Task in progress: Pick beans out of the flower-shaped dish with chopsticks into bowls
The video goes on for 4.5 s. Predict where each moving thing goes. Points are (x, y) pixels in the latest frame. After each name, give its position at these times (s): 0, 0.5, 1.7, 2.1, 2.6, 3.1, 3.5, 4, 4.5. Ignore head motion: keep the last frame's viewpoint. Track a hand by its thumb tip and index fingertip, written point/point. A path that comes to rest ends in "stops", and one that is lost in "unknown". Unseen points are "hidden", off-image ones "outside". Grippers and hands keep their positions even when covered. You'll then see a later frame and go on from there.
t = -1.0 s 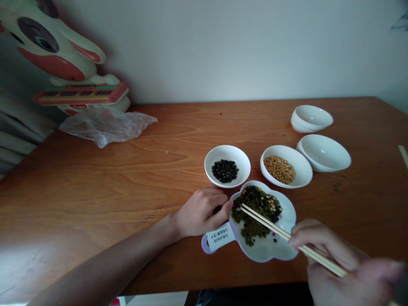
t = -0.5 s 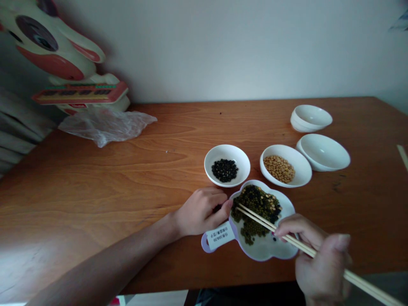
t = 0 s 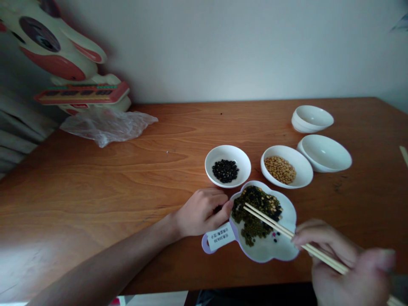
pair of wooden chopsticks: (309, 247) (325, 253) (353, 264) (337, 243) (334, 241) (331, 242) (336, 243) (321, 189) (333, 202)
left hand: (233, 205)/(219, 217) (234, 204)/(220, 217) (216, 236)/(214, 232) (219, 239)/(216, 234) (221, 246)/(217, 234) (207, 237)/(208, 243) (204, 233)/(203, 248) (203, 230)/(204, 246) (200, 234)/(204, 249)
right hand: (392, 264)/(296, 248) (378, 249)/(313, 243) (363, 242)/(331, 249) (348, 225)/(323, 235) (338, 221)/(322, 235) (329, 222)/(320, 240) (331, 218)/(316, 239) (304, 177)/(294, 196) (347, 191)/(308, 206)

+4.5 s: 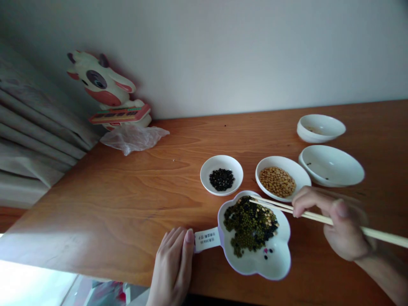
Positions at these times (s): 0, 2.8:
pair of wooden chopsticks: (322, 218) (299, 192)
right hand: (334, 207)/(298, 220) (256, 186)/(273, 207)

